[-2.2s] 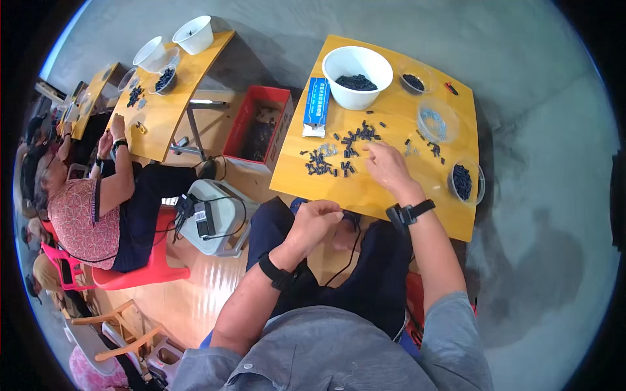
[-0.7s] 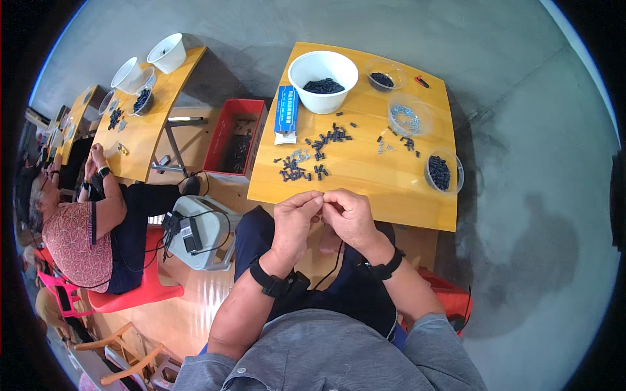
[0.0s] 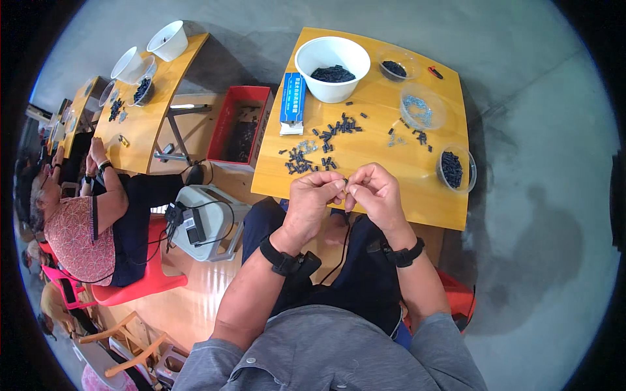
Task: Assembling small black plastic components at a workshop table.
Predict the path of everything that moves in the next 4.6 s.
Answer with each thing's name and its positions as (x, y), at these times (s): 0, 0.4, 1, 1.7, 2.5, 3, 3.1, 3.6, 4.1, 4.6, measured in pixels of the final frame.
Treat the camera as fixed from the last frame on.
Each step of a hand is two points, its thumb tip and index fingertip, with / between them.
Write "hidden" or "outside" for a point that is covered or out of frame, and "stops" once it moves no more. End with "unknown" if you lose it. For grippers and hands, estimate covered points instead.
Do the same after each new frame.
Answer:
small black plastic piece: (345, 182) (342, 186) (337, 196) (332, 210) hidden hidden hidden hidden hidden hidden
left hand: (341, 182)/(343, 182) (334, 184)/(339, 181) (328, 191)/(335, 186) (324, 200)/(334, 198) (327, 213)/(330, 216) (322, 218)/(324, 221) (323, 219)/(324, 222) (319, 220)/(321, 221) stops
right hand: (352, 187)/(354, 181) (346, 190)/(341, 184) (340, 204)/(335, 192) (335, 215)/(342, 210) (388, 162)/(391, 153) (390, 155)/(391, 144) (386, 154)/(387, 143) (379, 149)/(380, 145) (385, 147)/(386, 145) (375, 137)/(377, 140)

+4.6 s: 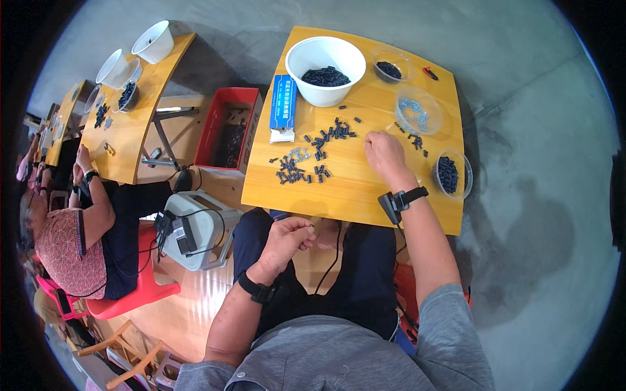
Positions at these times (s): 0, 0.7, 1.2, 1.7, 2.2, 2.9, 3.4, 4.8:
small black plastic piece: hidden hidden hidden hidden hidden hidden (333, 207) (342, 271)
tiny silver metal clip: hidden hidden hidden hidden hidden hidden (361, 185) (345, 275)
left hand: (311, 228)/(313, 228) (310, 227)/(312, 227) (309, 226)/(311, 226) (309, 226)/(312, 226) (307, 226)/(310, 226) (311, 223)/(315, 224) (329, 213)/(334, 210) (340, 277)/(346, 271)
right hand: (369, 142)/(370, 145) (378, 143)/(377, 143) (369, 147)/(370, 148) (369, 150)/(372, 147) (371, 144)/(369, 145) (369, 147)/(369, 148) (367, 185)/(365, 185) (356, 276)/(351, 277)

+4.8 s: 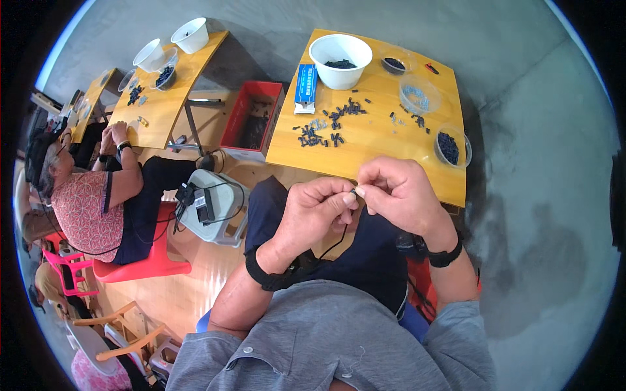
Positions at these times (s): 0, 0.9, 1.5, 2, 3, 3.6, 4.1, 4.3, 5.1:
small black plastic piece: (353, 192) (351, 200) (333, 196) (326, 185) (329, 183) (329, 170) (341, 181) (341, 184) (345, 187)
small black plastic piece: hidden hidden hidden hidden hidden (348, 145) (345, 178) (346, 183) (348, 185)
left hand: (351, 195)/(356, 193) (350, 203)/(357, 202) (331, 199)/(337, 200) (324, 187)/(329, 187) (326, 186)/(330, 185) (327, 175)/(331, 171) (339, 187)/(346, 185) (339, 189)/(346, 189) (343, 189)/(348, 192)
right hand: (365, 190)/(361, 191) (361, 204)/(357, 198) (356, 136)/(354, 134) (345, 130)/(346, 127) (343, 127)/(347, 127) (356, 146)/(350, 143) (356, 175)/(349, 171) (356, 180)/(350, 177) (353, 180)/(351, 181)

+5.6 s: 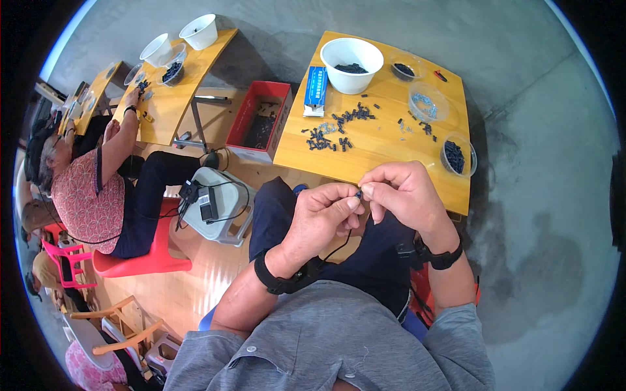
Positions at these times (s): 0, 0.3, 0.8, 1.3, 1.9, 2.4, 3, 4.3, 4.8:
small black plastic piece: (357, 195) (357, 196) (357, 196) (363, 194) (367, 207) hidden hidden hidden hidden
small black plastic piece: (360, 193) (359, 193) (359, 194) (366, 189) (369, 205) hidden hidden hidden hidden
small black plastic piece: hidden hidden hidden hidden hidden hidden hidden (353, 157) (348, 170)
left hand: (356, 200)/(361, 202) (355, 201)/(361, 204) (354, 200)/(360, 198) (361, 201)/(368, 196) (366, 211)/(372, 216) (357, 214)/(364, 217) (345, 199)/(349, 193) (330, 179)/(330, 175) (342, 183)/(345, 187)
right hand: (368, 186)/(363, 191) (364, 185)/(360, 193) (363, 186)/(362, 193) (381, 173)/(369, 200) (368, 183)/(372, 225) (352, 197)/(359, 224) (460, 148)/(462, 159) (360, 157)/(356, 156) (350, 182)/(342, 181)

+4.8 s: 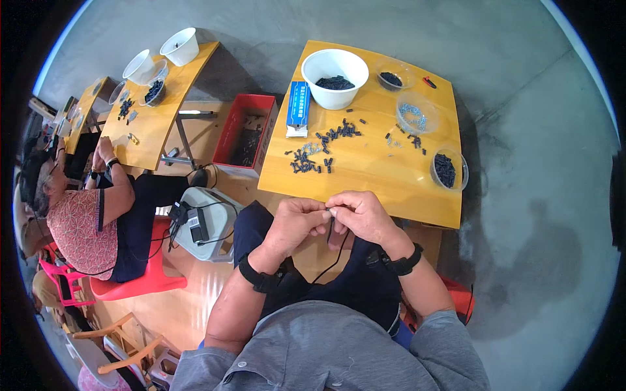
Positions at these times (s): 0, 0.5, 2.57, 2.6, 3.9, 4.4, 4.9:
small black plastic piece: (333, 196) (326, 214) (328, 236) (329, 237) (334, 235) (331, 240) (330, 233)
left hand: (328, 211)/(331, 213) (324, 216)/(327, 220) (324, 241)/(333, 235) (324, 242)/(333, 236) (331, 241)/(339, 238) (330, 240)/(338, 240) (330, 240)/(336, 234)
right hand: (336, 208)/(328, 207) (368, 149)/(368, 151) (346, 237)/(338, 237) (345, 238)/(336, 238) (346, 238)/(344, 239) (341, 244)/(337, 241) (339, 239)/(337, 237)

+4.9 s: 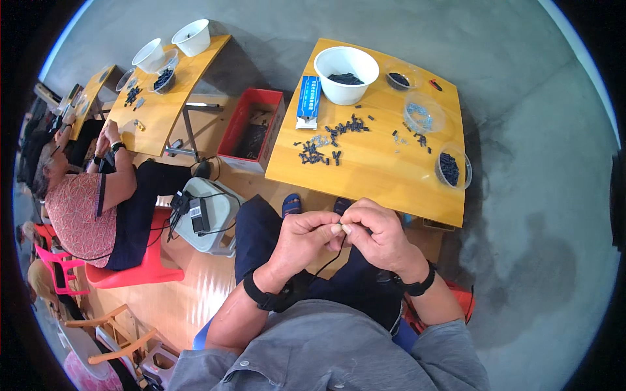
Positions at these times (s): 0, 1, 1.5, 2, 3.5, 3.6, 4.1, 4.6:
small black plastic piece: (340, 220) (335, 212) (333, 208) (333, 208) (327, 208) (327, 208) (337, 198) (343, 198)
left hand: (339, 228)/(346, 223) (334, 216)/(337, 215) (331, 211)/(335, 208) (331, 211)/(334, 209) (326, 211)/(330, 213) (326, 212)/(329, 213) (334, 202)/(340, 201) (340, 204)/(346, 200)
right hand: (349, 226)/(347, 224) (382, 139)/(381, 139) (389, 166)/(388, 168) (414, 160)/(421, 158) (413, 143)/(419, 146) (414, 143)/(418, 146) (418, 151)/(421, 150) (381, 172)/(378, 166)

